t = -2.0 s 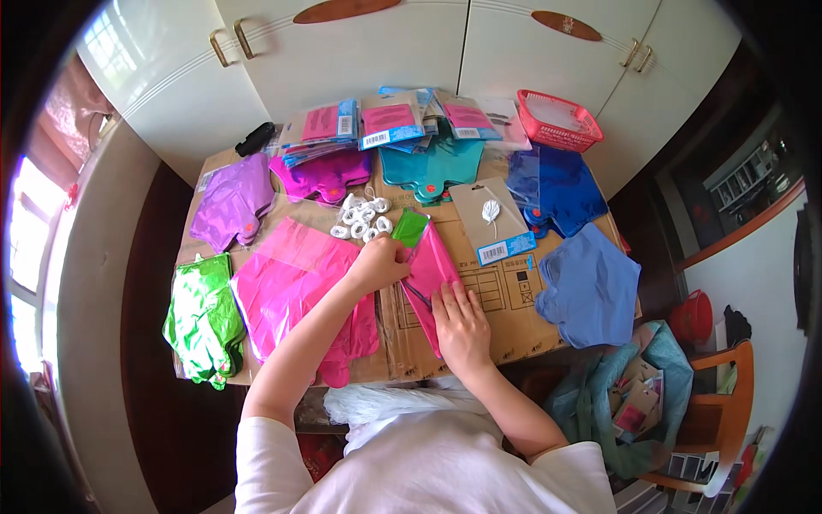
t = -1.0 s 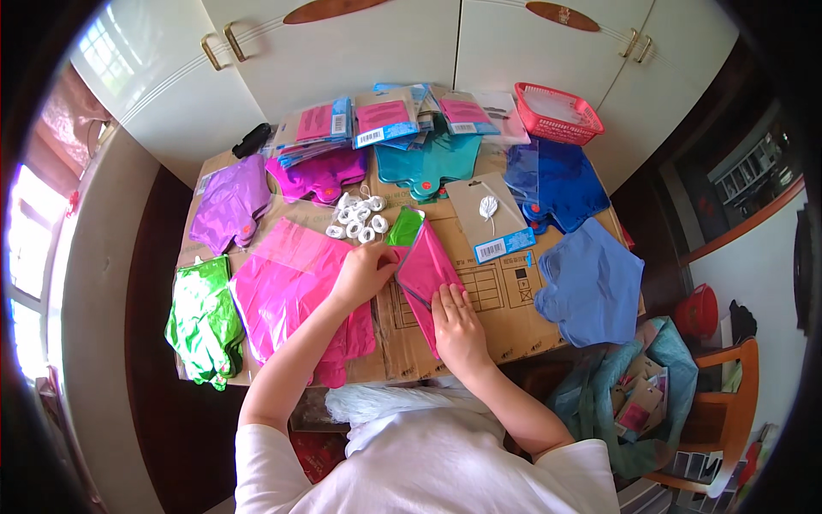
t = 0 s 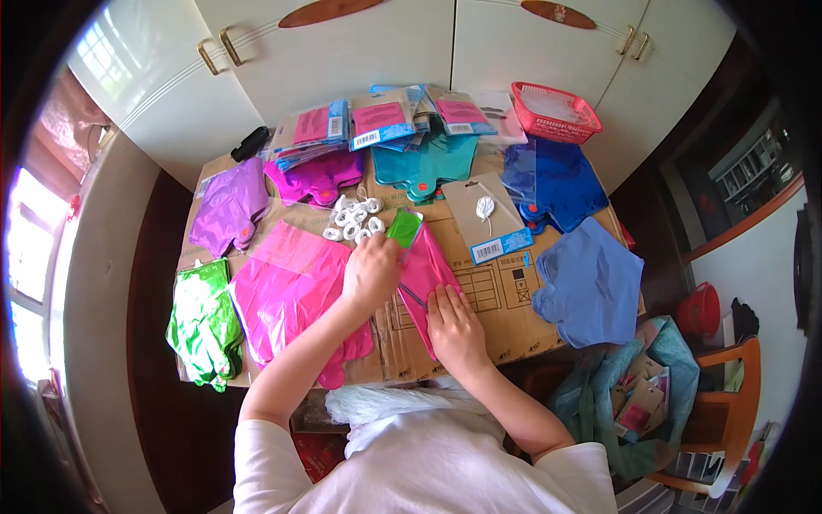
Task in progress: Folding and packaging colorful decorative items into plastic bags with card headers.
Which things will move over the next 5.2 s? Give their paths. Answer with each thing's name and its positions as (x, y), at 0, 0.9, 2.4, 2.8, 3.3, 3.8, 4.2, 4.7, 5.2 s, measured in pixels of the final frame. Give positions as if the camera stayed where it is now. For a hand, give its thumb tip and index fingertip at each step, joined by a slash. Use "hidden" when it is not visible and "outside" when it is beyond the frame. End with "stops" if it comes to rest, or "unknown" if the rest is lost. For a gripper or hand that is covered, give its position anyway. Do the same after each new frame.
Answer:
pink and green foil balloon bundle: (423, 275) (432, 289) (437, 285) (435, 289) (430, 281) stops
left hand: (405, 265)/(399, 259) (441, 278)/(433, 230) (433, 272)/(435, 227) (437, 265)/(434, 226) (403, 277)/(383, 255) (419, 297)/(395, 292) (419, 297)/(398, 293) (418, 300)/(407, 290) (415, 298)/(405, 290)
right hand: (433, 315)/(435, 297) (448, 350)/(450, 323) (436, 324)/(423, 320) (449, 350)/(427, 346) (450, 354)/(428, 351) (450, 353)/(423, 350) (446, 319)/(435, 304) (442, 319)/(441, 298) (444, 319)/(449, 290)

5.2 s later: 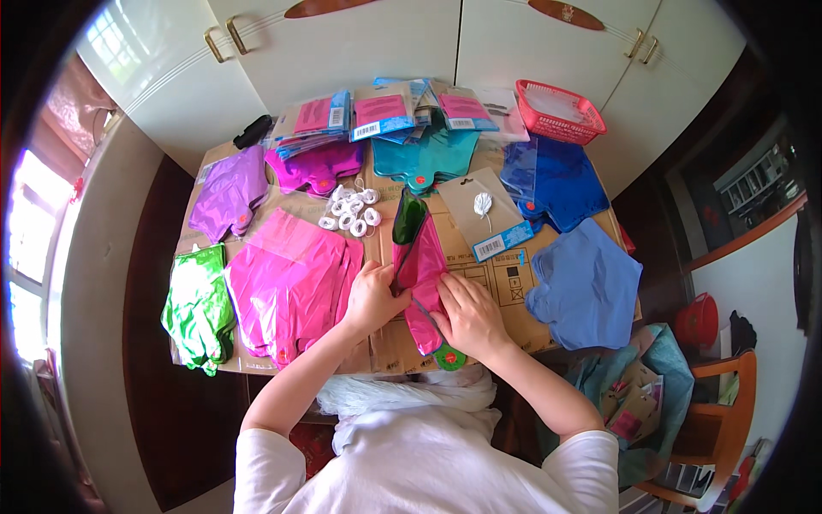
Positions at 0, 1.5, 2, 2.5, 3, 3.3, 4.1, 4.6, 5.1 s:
pink and green foil balloon bundle: (423, 276) (444, 323) (441, 321) (442, 324) (442, 356) (433, 324) (429, 316) (434, 314) (441, 311)
left hand: (408, 291)/(398, 283) (395, 312)/(413, 291) (398, 337)/(407, 299) (415, 374)/(424, 327) (410, 377)/(423, 363) (405, 320)/(406, 317) (399, 310)/(399, 306) (409, 302)/(408, 301) (408, 299)/(404, 290)
right hand: (435, 313)/(442, 285) (455, 291)/(442, 284) (458, 293)/(442, 285) (477, 330)/(447, 311) (470, 363)/(454, 351) (454, 310)/(459, 317) (452, 296)/(450, 290) (449, 291)/(451, 268) (451, 280)/(451, 273)

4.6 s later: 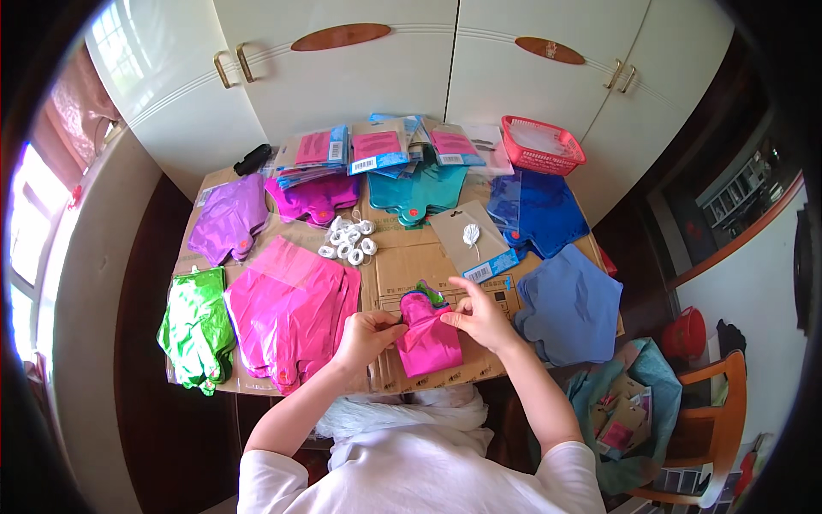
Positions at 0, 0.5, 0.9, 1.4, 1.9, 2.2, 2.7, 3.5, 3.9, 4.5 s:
pink and green foil balloon bundle: (428, 337) (434, 334) (439, 335) (436, 338) (434, 338) (434, 342) (456, 390) (446, 298) (427, 304) (420, 339)
brown header card with blue barcode strip: (473, 242) (473, 242) (473, 242) (473, 242) (473, 242) (473, 242) (469, 249) (415, 326) (415, 336) (421, 327)
left hand: (403, 327)/(402, 325) (402, 324)/(398, 315) (399, 347)/(401, 341) (399, 356)/(401, 349) (400, 357)/(404, 347) (396, 358)/(405, 342) (467, 294)/(469, 282) (398, 379)/(408, 358) (406, 377)/(413, 353) (399, 380)/(411, 360)
right hand: (441, 315)/(442, 294) (442, 305)/(442, 299) (447, 301)/(447, 305) (444, 322)/(438, 306) (443, 337)/(427, 312) (439, 385)/(430, 319) (466, 388)/(456, 379) (445, 296)/(443, 290) (429, 309)/(421, 304) (418, 352)/(419, 338)

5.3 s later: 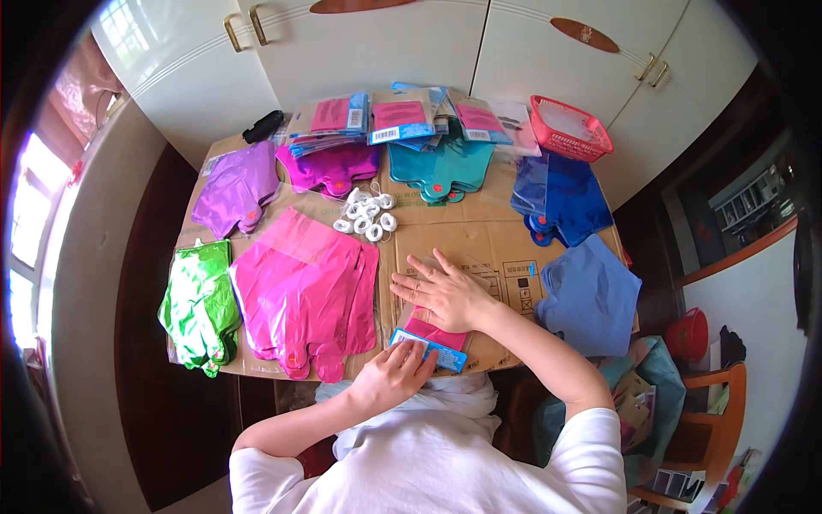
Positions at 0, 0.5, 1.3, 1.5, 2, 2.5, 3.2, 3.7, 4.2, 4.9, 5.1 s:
pink and green foil balloon bundle: (437, 328) (437, 331) (438, 323) (439, 322) (416, 311) (404, 304) (420, 315) stops
brown header card with blue barcode strip: (435, 325) (437, 328) (442, 313) (441, 313) (425, 301) (406, 298) (423, 309) stops
clear plastic bag: (530, 184) (530, 184) (530, 184) (530, 174) (497, 259) (473, 282) (470, 247) (459, 238) (462, 228) (474, 223) (477, 231)
left hand: (417, 369)/(430, 352) (422, 365)/(429, 346) (422, 360)/(429, 345) (421, 358)/(428, 345) (402, 347)/(406, 334) (386, 337)/(396, 326) (400, 349)/(407, 339) stops
right hand: (413, 313)/(393, 287) (412, 324)/(390, 287) (475, 199)/(469, 183) (512, 201)/(514, 193) (486, 240)/(485, 237) (455, 257)/(456, 260) (440, 263)/(440, 263) (435, 262)/(436, 263) (424, 255)/(427, 255) (434, 253)/(432, 247) (439, 258)/(439, 254)

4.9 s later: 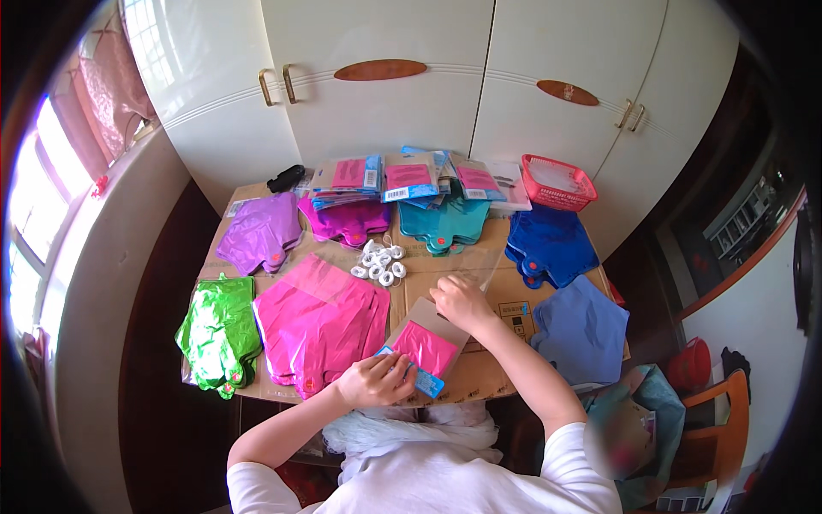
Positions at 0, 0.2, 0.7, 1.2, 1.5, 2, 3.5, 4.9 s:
pink and green foil balloon bundle: (425, 348) (426, 347) (437, 349) (441, 331) (439, 319) (431, 300) (427, 297) (415, 292)
brown header card with blue barcode strip: (428, 342) (428, 341) (439, 342) (443, 323) (442, 312) (433, 291) (429, 278) (415, 271)
clear plastic bag: (473, 270) (475, 276) (473, 286) (462, 291) (450, 274) (441, 251) (429, 268) (411, 263)
left hand: (405, 378)/(412, 369) (405, 377)/(412, 367) (415, 375)/(424, 368) (425, 358)/(434, 350) (427, 346)/(437, 338) (413, 331)/(424, 323) (397, 318)/(401, 316) (387, 316)/(392, 322)
right hand: (438, 298)/(436, 292) (442, 301)/(442, 298) (442, 300)/(443, 300) (438, 309)/(441, 309) (449, 297)/(451, 299) (468, 281)/(476, 255) (452, 325)/(443, 321) (441, 322)/(443, 311)

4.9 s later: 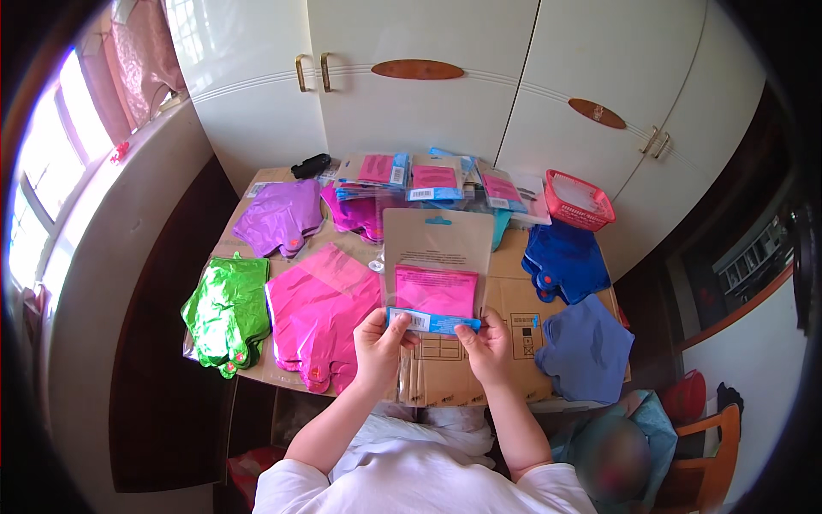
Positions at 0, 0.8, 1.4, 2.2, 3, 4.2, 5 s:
pink and green foil balloon bundle: (434, 292) (430, 299) (427, 292) (448, 301) (423, 351) (416, 364) (415, 378)
brown header card with blue barcode strip: (437, 271) (427, 278) (426, 272) (453, 284) (436, 340) (435, 357) (434, 369)
clear plastic bag: (437, 262) (427, 268) (426, 267) (454, 282) (442, 337) (439, 356) (438, 369)
left hand: (404, 312)/(408, 319) (422, 327)/(409, 309) (418, 322)/(405, 309) (423, 340)/(423, 332) (397, 371)/(401, 365) (388, 375)/(393, 372) (387, 383)/(390, 383)
right hand: (457, 323)/(460, 313) (457, 314)/(462, 308) (458, 321)/(456, 313) (460, 336)/(465, 337) (492, 319)/(485, 320) (488, 352)/(482, 338) (496, 368)/(480, 352)

